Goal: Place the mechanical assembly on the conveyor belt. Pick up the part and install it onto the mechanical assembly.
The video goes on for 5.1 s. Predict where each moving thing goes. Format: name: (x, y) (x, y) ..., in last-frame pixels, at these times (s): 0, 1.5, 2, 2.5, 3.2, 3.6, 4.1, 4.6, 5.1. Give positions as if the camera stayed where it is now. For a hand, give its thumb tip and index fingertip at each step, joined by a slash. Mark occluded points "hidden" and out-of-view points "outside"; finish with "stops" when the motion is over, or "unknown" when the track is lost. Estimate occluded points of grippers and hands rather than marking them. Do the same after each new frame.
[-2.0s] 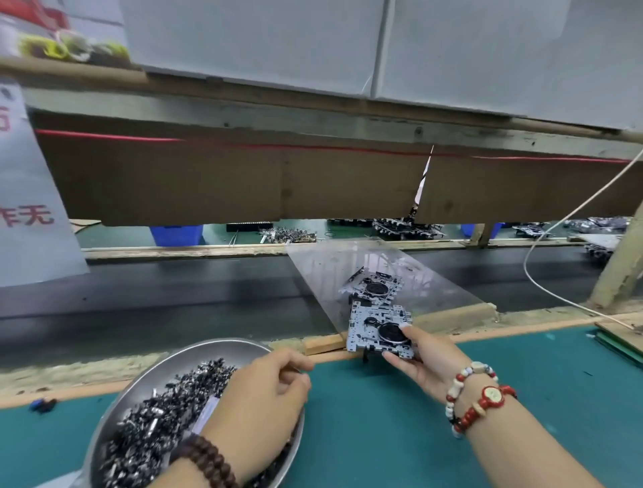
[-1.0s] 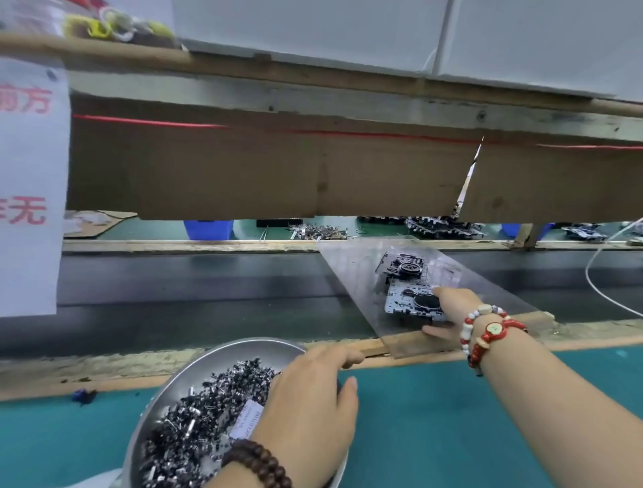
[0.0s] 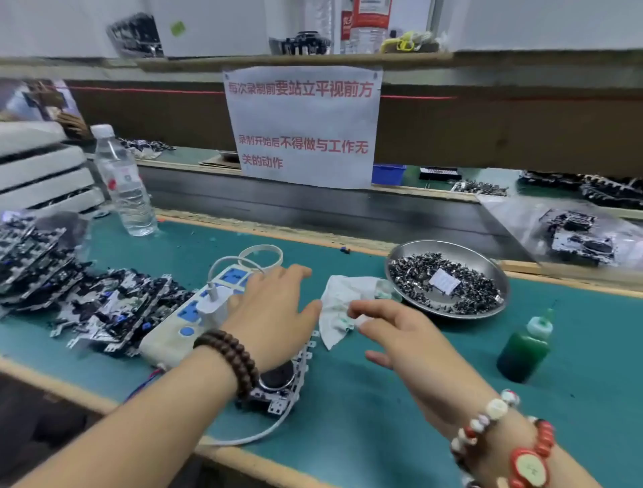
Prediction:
metal cassette mechanism assembly: (281, 377) (281, 377) (403, 404) (426, 411) (429, 414) stops
left hand: (320, 291)/(311, 259) (335, 325)/(346, 324) (387, 348)/(383, 311) (403, 352)/(399, 311) (437, 337)/(445, 334) (432, 334)/(441, 332) (440, 333)/(444, 336) (443, 341)/(441, 349) (444, 345)/(442, 352)

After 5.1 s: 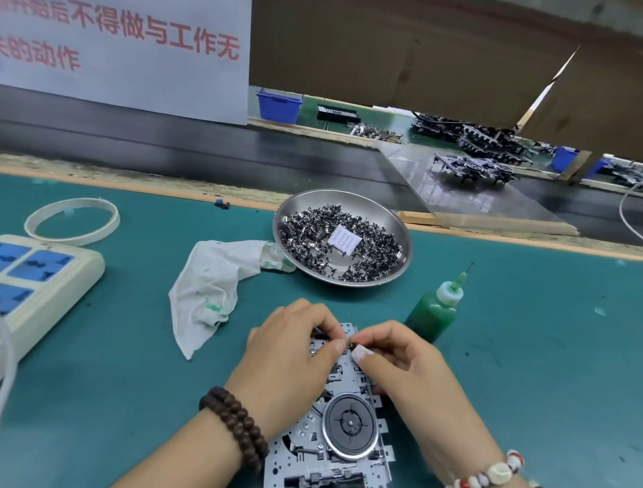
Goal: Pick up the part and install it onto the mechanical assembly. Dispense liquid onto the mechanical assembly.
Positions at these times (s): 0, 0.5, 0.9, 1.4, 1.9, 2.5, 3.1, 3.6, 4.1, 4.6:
green liquid squeeze bottle: (432, 314) (432, 314) (432, 314) (432, 314) (427, 311) (456, 314) (451, 330) stops
left hand: (347, 329)/(345, 340) (346, 335)/(348, 343) (348, 343)/(361, 351) (344, 348)/(358, 356) (312, 317)/(316, 315) (314, 326)/(321, 341) (316, 325)/(324, 340) stops
right hand: (346, 352)/(345, 349) (347, 350)/(345, 342) (350, 348)/(354, 336) (378, 367)/(371, 352) (405, 319)/(414, 311) (476, 317)/(454, 299) (467, 320)/(438, 319) (459, 318)/(435, 318) (457, 320)/(435, 317) (446, 320)/(437, 318)

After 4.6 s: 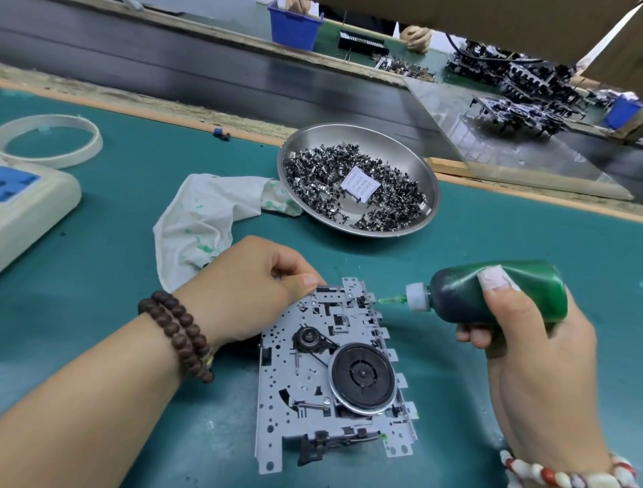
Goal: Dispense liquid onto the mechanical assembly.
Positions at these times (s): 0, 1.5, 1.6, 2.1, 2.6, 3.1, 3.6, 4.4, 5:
metal cassette mechanism assembly: (335, 370) (331, 369) (332, 365) (338, 358) (339, 358) (340, 358) (339, 358) (337, 361) (338, 344)
green liquid squeeze bottle: (489, 293) (515, 286) (507, 285) (441, 307) (423, 316) (423, 316) (424, 311) (453, 307) (442, 250)
left hand: (323, 278)/(331, 291) (324, 273)/(335, 291) (326, 270)/(337, 287) (330, 271)/(341, 274) (332, 269)/(341, 275) (332, 269)/(341, 275) (331, 269)/(342, 275) (330, 268)/(341, 275) (321, 262)/(332, 262)
right hand: (488, 278)/(471, 277) (547, 262)/(527, 270) (547, 260)/(502, 263) (412, 307)/(412, 311) (416, 323)/(389, 296) (396, 326)/(397, 293) (410, 326)/(387, 293) (451, 298)/(429, 290) (419, 272)/(438, 238)

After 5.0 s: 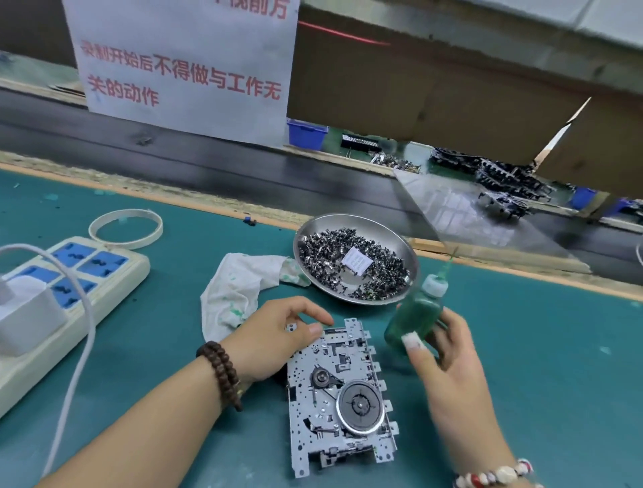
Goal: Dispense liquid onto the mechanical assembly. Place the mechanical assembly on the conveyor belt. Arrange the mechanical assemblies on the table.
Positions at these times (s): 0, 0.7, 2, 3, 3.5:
metal cassette mechanism assembly: (339, 392) (520, 278) (479, 213) stops
left hand: (325, 324)/(334, 325) (488, 201)/(499, 211) (444, 202)/(456, 201) outside outside
right hand: (399, 333)/(412, 307) (642, 335)/(576, 322) (476, 202)/(462, 198) outside outside

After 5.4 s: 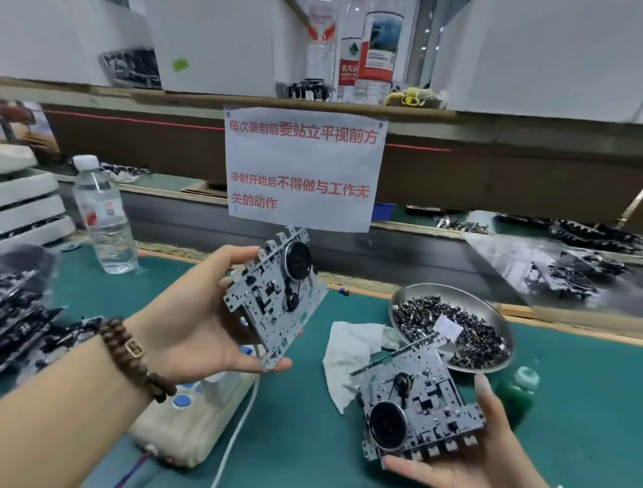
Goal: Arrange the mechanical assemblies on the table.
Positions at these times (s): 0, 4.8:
metal cassette mechanism assembly: (276, 297) (283, 399)
metal cassette mechanism assembly: (417, 402) (368, 427)
left hand: (266, 259)/(300, 281) (300, 343)/(308, 346)
right hand: (464, 352)/(392, 344) (356, 352)/(357, 317)

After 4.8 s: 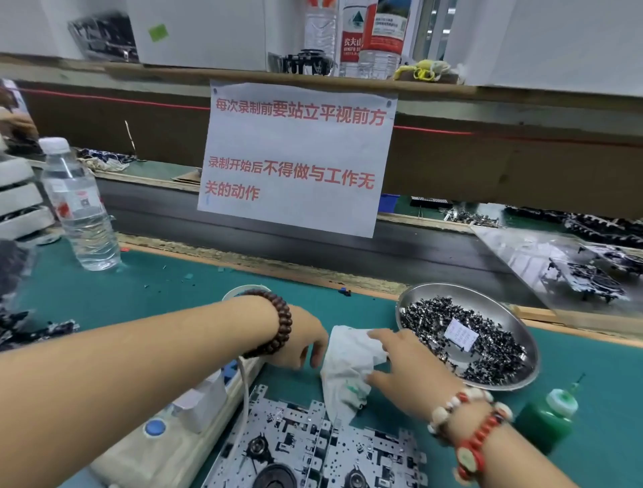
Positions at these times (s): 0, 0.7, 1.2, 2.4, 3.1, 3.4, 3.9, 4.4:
stained white cloth: (350, 367) (365, 372) (406, 353) hidden hidden hidden hidden hidden
metal cassette mechanism assembly: hidden hidden hidden (116, 392) (137, 308) (235, 294) (247, 287) (293, 261)
left hand: (295, 354)/(305, 356) (359, 367)/(353, 348) (351, 330)/(355, 316) (155, 334)/(131, 335) (166, 246)/(148, 245) (252, 226)/(236, 232) (233, 246)/(244, 257) (220, 281)/(229, 258)
right hand: (358, 364)/(359, 322) (372, 342)/(361, 329) (403, 372)/(401, 358) (300, 354)/(281, 356) (298, 316)/(286, 316) (258, 260)/(271, 236) (266, 268)/(261, 267) (309, 243)/(316, 235)

